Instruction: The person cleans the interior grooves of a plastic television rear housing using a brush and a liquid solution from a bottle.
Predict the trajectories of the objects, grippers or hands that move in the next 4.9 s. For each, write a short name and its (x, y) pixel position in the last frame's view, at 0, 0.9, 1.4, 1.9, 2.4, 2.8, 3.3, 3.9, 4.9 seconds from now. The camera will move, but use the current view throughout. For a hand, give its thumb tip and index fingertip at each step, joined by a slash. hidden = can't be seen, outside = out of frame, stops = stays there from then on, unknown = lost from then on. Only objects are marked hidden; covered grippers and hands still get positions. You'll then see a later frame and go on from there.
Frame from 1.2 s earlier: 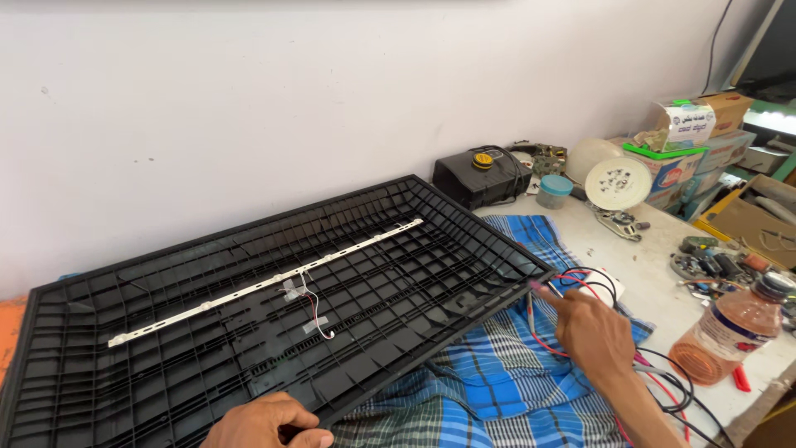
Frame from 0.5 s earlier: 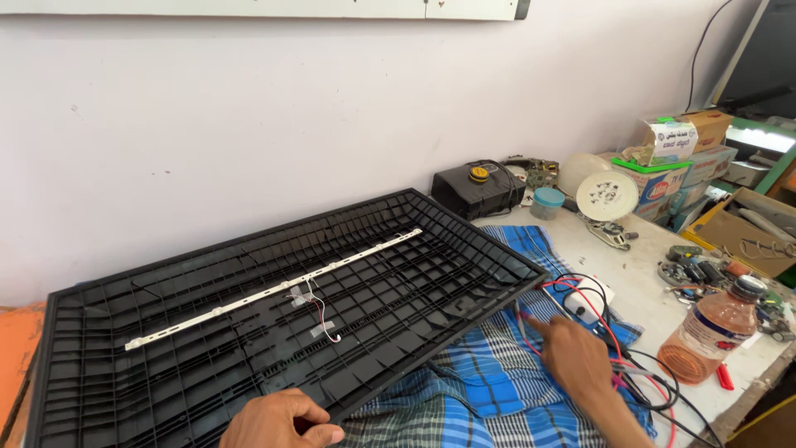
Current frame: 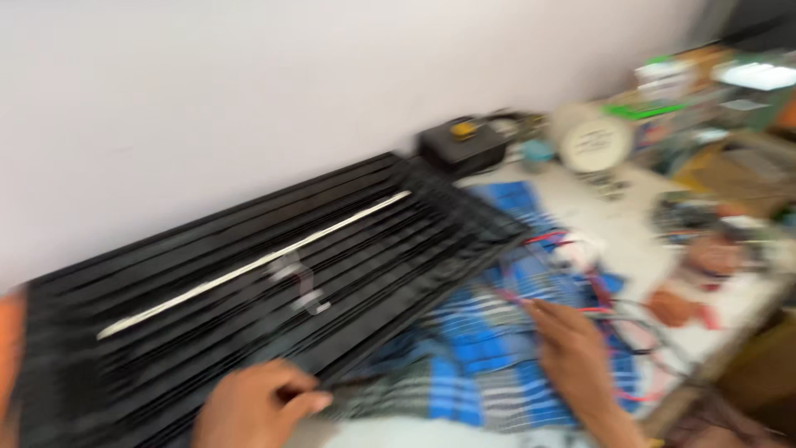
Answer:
black plastic TV rear housing: (274, 292) (280, 286) (280, 286) (275, 291) (272, 288) (285, 291) (283, 293) (294, 297) (296, 294)
pink toothbrush: (553, 312) (464, 306) stops
left hand: (320, 399)/(303, 394) (204, 422)/(210, 387) outside/(2, 445) outside/(36, 443) outside/(26, 440) outside outside (285, 396)/(282, 397) (304, 383)/(295, 385)
right hand: (541, 338)/(526, 308) outside outside outside outside outside outside outside outside

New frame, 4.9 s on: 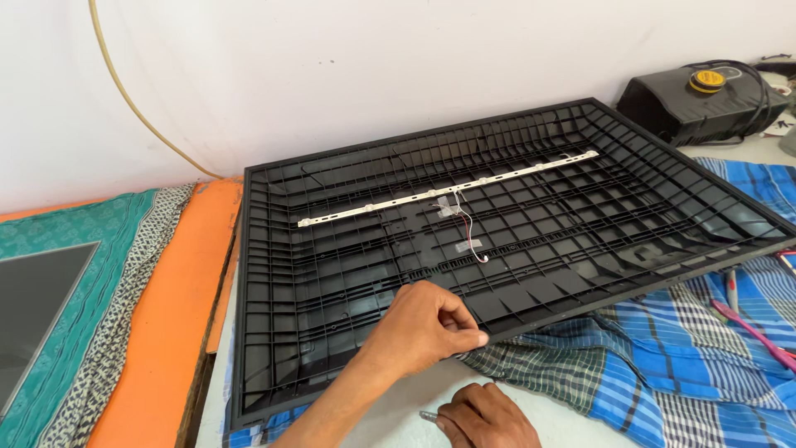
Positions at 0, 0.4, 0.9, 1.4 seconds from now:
left hand: (478, 342)/(465, 339) (505, 333)/(485, 331) (543, 326)/(534, 318) (555, 325)/(551, 313)

